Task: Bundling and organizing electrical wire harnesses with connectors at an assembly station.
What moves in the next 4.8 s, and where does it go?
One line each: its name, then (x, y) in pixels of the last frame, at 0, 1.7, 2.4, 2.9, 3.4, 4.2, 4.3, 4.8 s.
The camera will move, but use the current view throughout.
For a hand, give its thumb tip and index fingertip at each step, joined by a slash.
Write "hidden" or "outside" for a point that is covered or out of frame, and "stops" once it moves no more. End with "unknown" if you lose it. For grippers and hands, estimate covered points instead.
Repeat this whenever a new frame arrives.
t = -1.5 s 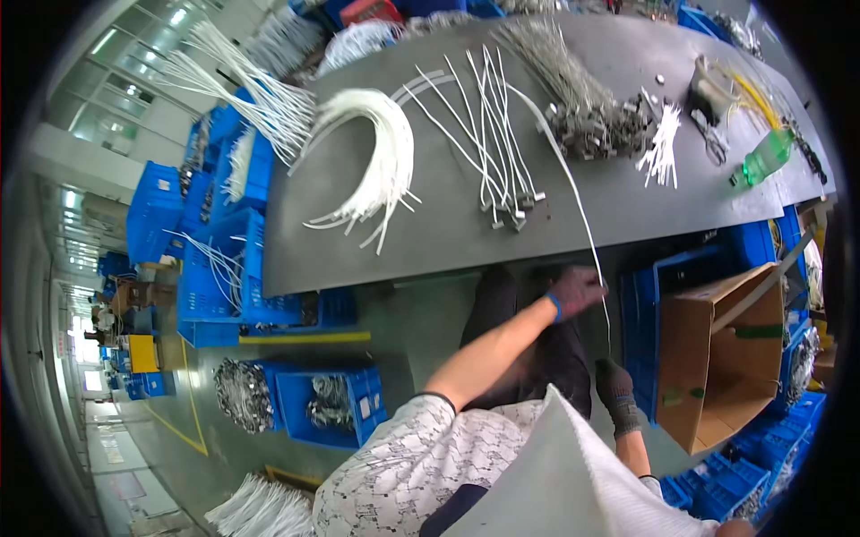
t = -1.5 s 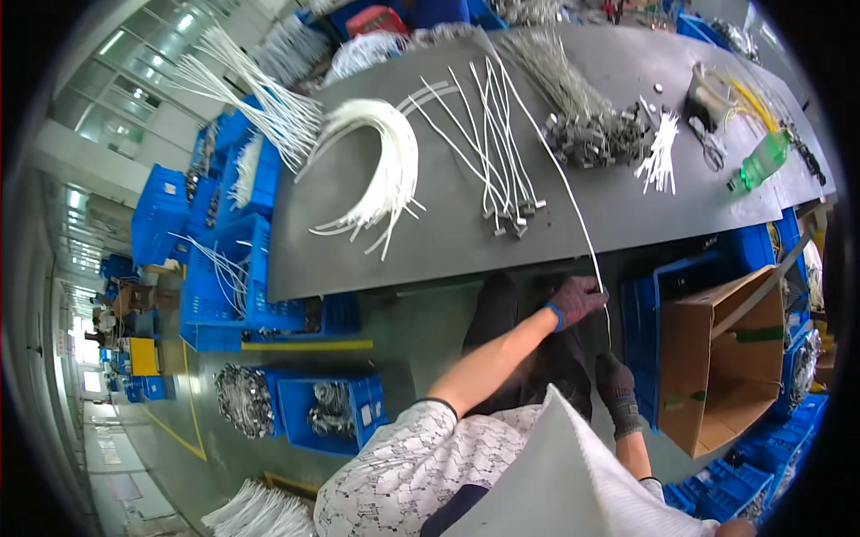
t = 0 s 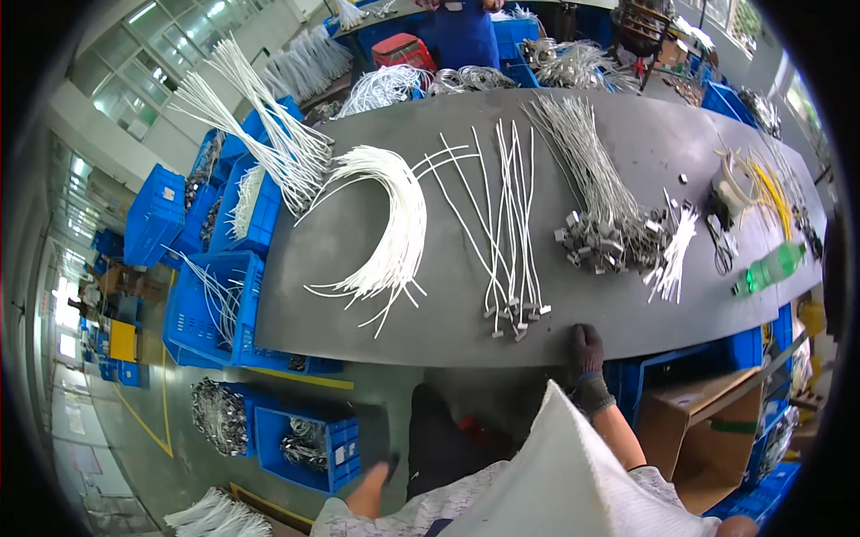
white insulating sleeve: hidden hidden hidden hidden (381, 250) (339, 234) (338, 239) (430, 220)
thin wire with connector: hidden hidden hidden hidden hidden (619, 291) (624, 308) (615, 371)
left hand: (394, 446)/(393, 439) (404, 439)/(405, 442) (392, 312)/(378, 305) (403, 314)/(395, 313) (375, 335)/(382, 333) (339, 306)/(357, 296) (351, 307)/(365, 294) (517, 298)/(521, 296)
right hand: (579, 328)/(577, 326) (572, 325)/(576, 323) (603, 383)/(603, 379) (614, 375)/(616, 370) (594, 257)/(616, 245) (601, 337)/(598, 332) (605, 360)/(604, 355) (583, 478)/(580, 478)

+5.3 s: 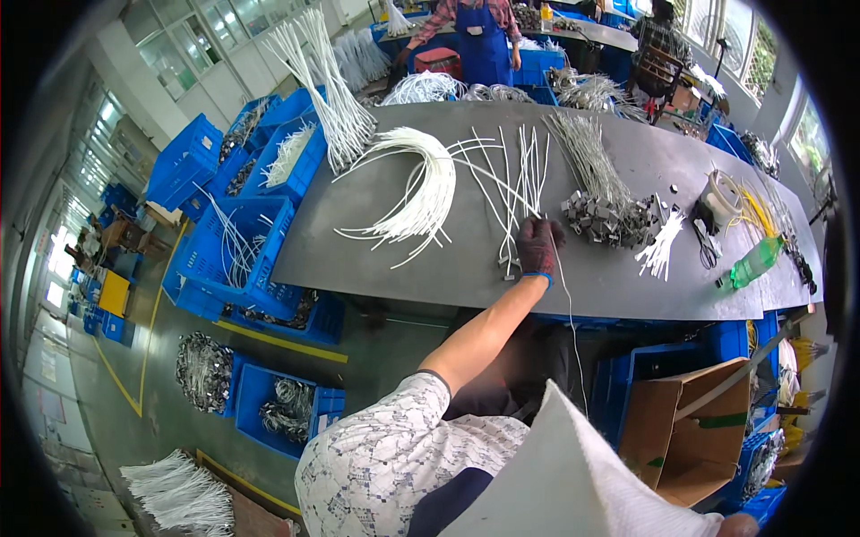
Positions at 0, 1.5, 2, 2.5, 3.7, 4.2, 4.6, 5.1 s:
white insulating sleeve: (464, 162) (418, 197) (472, 158) (522, 129) (528, 178) (543, 194) hidden hidden
thin wire with connector: (571, 320) (556, 329) (567, 330) (560, 306) (563, 331) (554, 305) hidden hidden
left hand: (544, 219)/(549, 224) (519, 222)/(527, 229) (542, 249)/(541, 252) (561, 262)/(559, 270) (566, 315)/(564, 315) (558, 291)/(551, 296) (469, 232)/(463, 237) (429, 244)/(417, 250)
right hand: (590, 434)/(587, 433) (583, 442)/(583, 442) (593, 425)/(592, 420) (575, 333)/(563, 342) (580, 314)/(563, 310) (573, 295)/(563, 293) (597, 294)/(598, 294) (596, 251)/(604, 250)

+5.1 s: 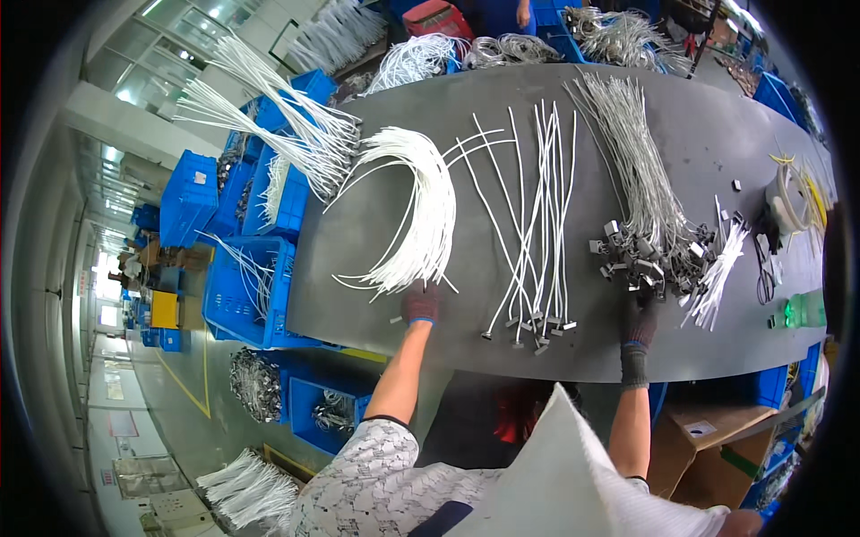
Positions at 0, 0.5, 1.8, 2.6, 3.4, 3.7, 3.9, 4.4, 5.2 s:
white insulating sleeve: hidden hidden (458, 227) (450, 235) (560, 265) (528, 239) hidden hidden hidden
thin wire with connector: hidden hidden (627, 357) (584, 337) (572, 391) (544, 328) hidden hidden hidden
left hand: (435, 284)/(425, 286) (409, 305)/(414, 313) (565, 323)/(565, 324) (549, 307)/(553, 311) (572, 396)/(572, 397) (543, 311)/(543, 307) (479, 300)/(463, 285) (419, 319)/(414, 316) (331, 401)/(354, 380)
right hand: (631, 294)/(642, 285) (622, 282)/(636, 278) (585, 487)/(584, 483) (588, 476)/(588, 473) (591, 381)/(583, 375) (605, 355)/(604, 340) (656, 331)/(662, 321) (630, 273)/(641, 262) (632, 356)/(632, 347)

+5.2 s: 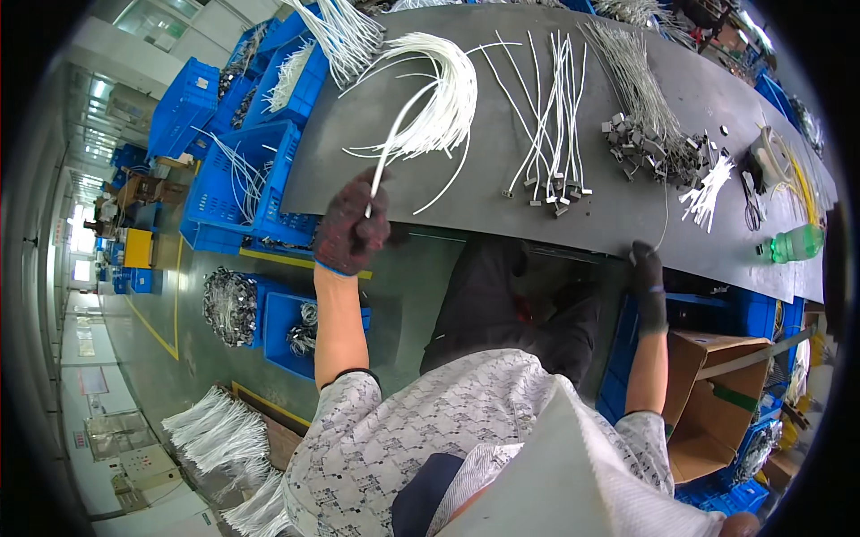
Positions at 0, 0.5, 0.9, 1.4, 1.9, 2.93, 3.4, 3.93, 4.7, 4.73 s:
white insulating sleeve: (400, 114) (490, 50) (508, 72) (567, 93) (590, 164) hidden hidden hidden hidden hidden
thin wire with connector: (665, 208) (638, 292) (603, 247) (580, 297) (597, 287) hidden hidden hidden hidden hidden
white insulating sleeve: (464, 158) (464, 158) (464, 158) (464, 158) (464, 158) (464, 158) (462, 128) (536, 109) (586, 109) (583, 109)
thin wire with connector: hidden hidden hidden hidden hidden (644, 176) (639, 239) (607, 237) (598, 292) (598, 288)
left hand: (361, 191)/(387, 179) (561, 170)/(566, 166) (603, 180)/(602, 180) (591, 237)/(589, 237) (607, 269)/(601, 273) (441, 206)/(432, 205) (478, 208)/(481, 211) (613, 188)/(613, 191) (604, 218)/(603, 226) (602, 211)/(602, 221)
right hand: (635, 247)/(634, 240) (588, 407)/(586, 404) (596, 370)/(594, 367) (587, 390)/(586, 386) (621, 278)/(608, 277) (625, 186)/(630, 190) (610, 341)/(612, 332) (595, 365)/(594, 360) (594, 386)/(591, 380) (596, 382)/(593, 377)

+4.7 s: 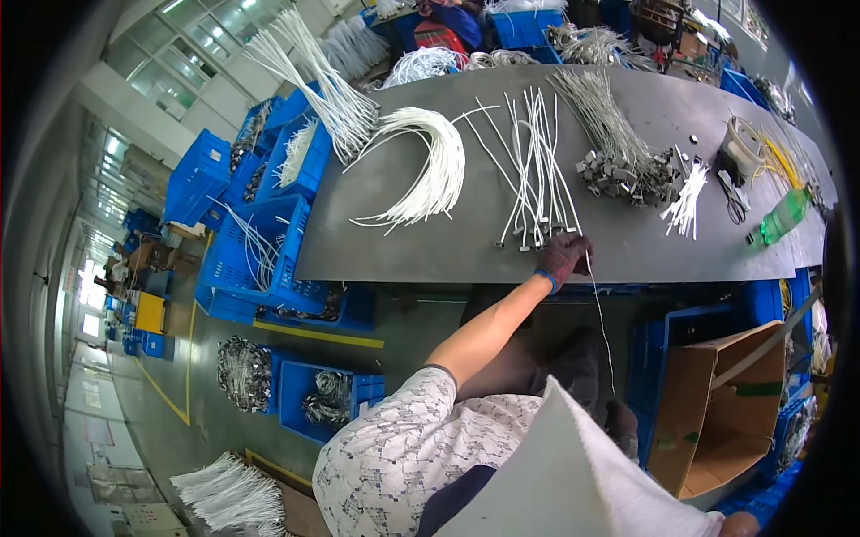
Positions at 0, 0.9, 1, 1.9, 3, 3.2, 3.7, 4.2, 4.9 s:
white insulating sleeve: (554, 154) (518, 140) (515, 118) (547, 169) hidden hidden hidden hidden hidden
thin wire with connector: (601, 322) (587, 307) (586, 295) (574, 266) hidden hidden hidden hidden hidden
white insulating sleeve: hidden hidden hidden hidden (430, 185) (374, 178) (414, 148) (455, 161) (442, 199)
thin wire with connector: hidden hidden hidden hidden (644, 258) (633, 319) (598, 270) (576, 290) (581, 302)
left hand: (586, 244)/(588, 253) (546, 202)/(546, 205) (559, 208)/(559, 213) (578, 248)/(578, 250) (427, 238)/(433, 239) (359, 232)/(370, 226) (519, 199)/(524, 200) (542, 177)/(547, 184) (516, 203)/(519, 213)
right hand: (612, 412)/(609, 408) (610, 394)/(612, 394) (607, 384)/(609, 382) (605, 254)/(598, 252) (625, 353)/(625, 347) (608, 440)/(606, 437) (607, 388)/(606, 383) (611, 410)/(608, 406) (615, 420)/(612, 415)

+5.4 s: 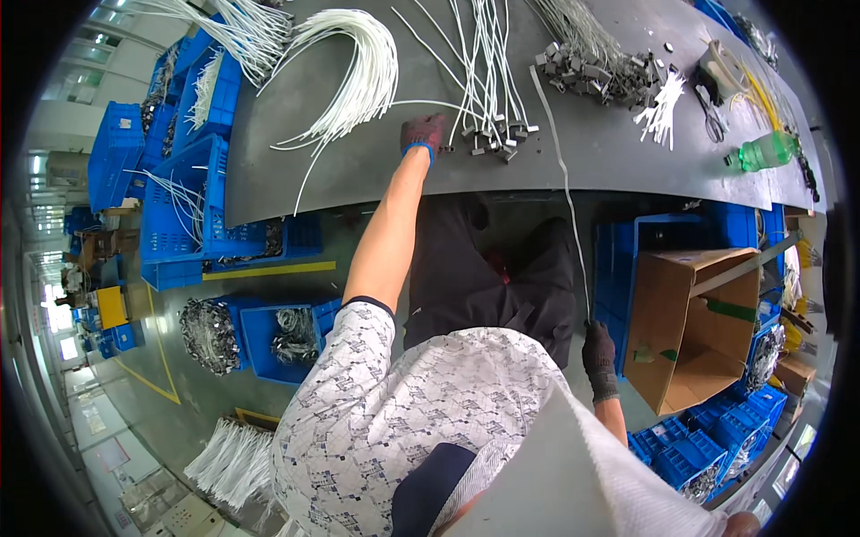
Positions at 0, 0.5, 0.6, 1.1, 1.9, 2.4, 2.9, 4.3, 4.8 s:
white insulating sleeve: (363, 114) (363, 114) (362, 105) (371, 126) (421, 49) (511, 63) (456, 72) (518, 70) hidden
thin wire with connector: (567, 191) (576, 194) (571, 191) (561, 189) (557, 194) (552, 219) (560, 220) (547, 187) hidden
left hand: (440, 112)/(439, 121) (458, 109)/(451, 116) (449, 112)/(443, 118) (473, 113)/(475, 112) (534, 113)/(534, 113) (532, 136)/(535, 144) (495, 124)/(492, 129) (547, 169)/(537, 171) (320, 151)/(310, 149)
right hand: (592, 331)/(588, 324) (590, 333)/(586, 328) (590, 329)/(586, 324) (586, 320)/(583, 314) (588, 326)/(585, 321) (595, 306)/(591, 299) (625, 312)/(625, 301) (549, 179)/(547, 168) (596, 128)/(609, 126)

